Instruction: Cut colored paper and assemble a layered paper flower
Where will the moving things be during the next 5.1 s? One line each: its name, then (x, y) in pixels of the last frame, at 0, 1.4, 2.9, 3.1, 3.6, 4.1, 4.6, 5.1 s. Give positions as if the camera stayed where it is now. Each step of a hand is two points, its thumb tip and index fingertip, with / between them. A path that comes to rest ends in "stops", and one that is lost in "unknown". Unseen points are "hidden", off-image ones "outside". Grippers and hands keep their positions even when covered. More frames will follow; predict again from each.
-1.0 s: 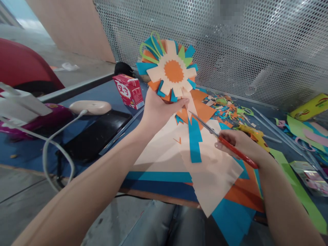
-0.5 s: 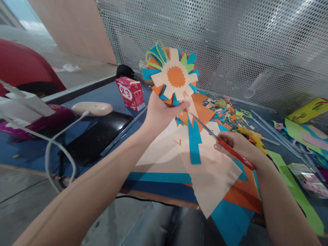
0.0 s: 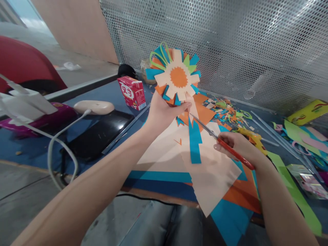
layered paper flower: (178, 77) (166, 76) (166, 77) (165, 77) (164, 79) (170, 84) (183, 95) (185, 96)
red-handled scissors: (219, 140) (211, 141) (212, 141) (213, 141) (221, 131) (235, 126) stops
left hand: (191, 105)/(181, 93) (195, 100)/(181, 89) (195, 101)/(182, 90) (193, 99)/(181, 89) (191, 101)/(181, 95) (194, 106)/(184, 103) (201, 117)/(194, 116) (204, 117)/(197, 118)
right hand: (213, 148)/(221, 148) (201, 144)/(206, 145) (201, 143)/(212, 148) (200, 144)/(211, 148) (206, 135)/(215, 136) (216, 131)/(221, 131) (211, 135)/(221, 134) (214, 134)/(223, 133)

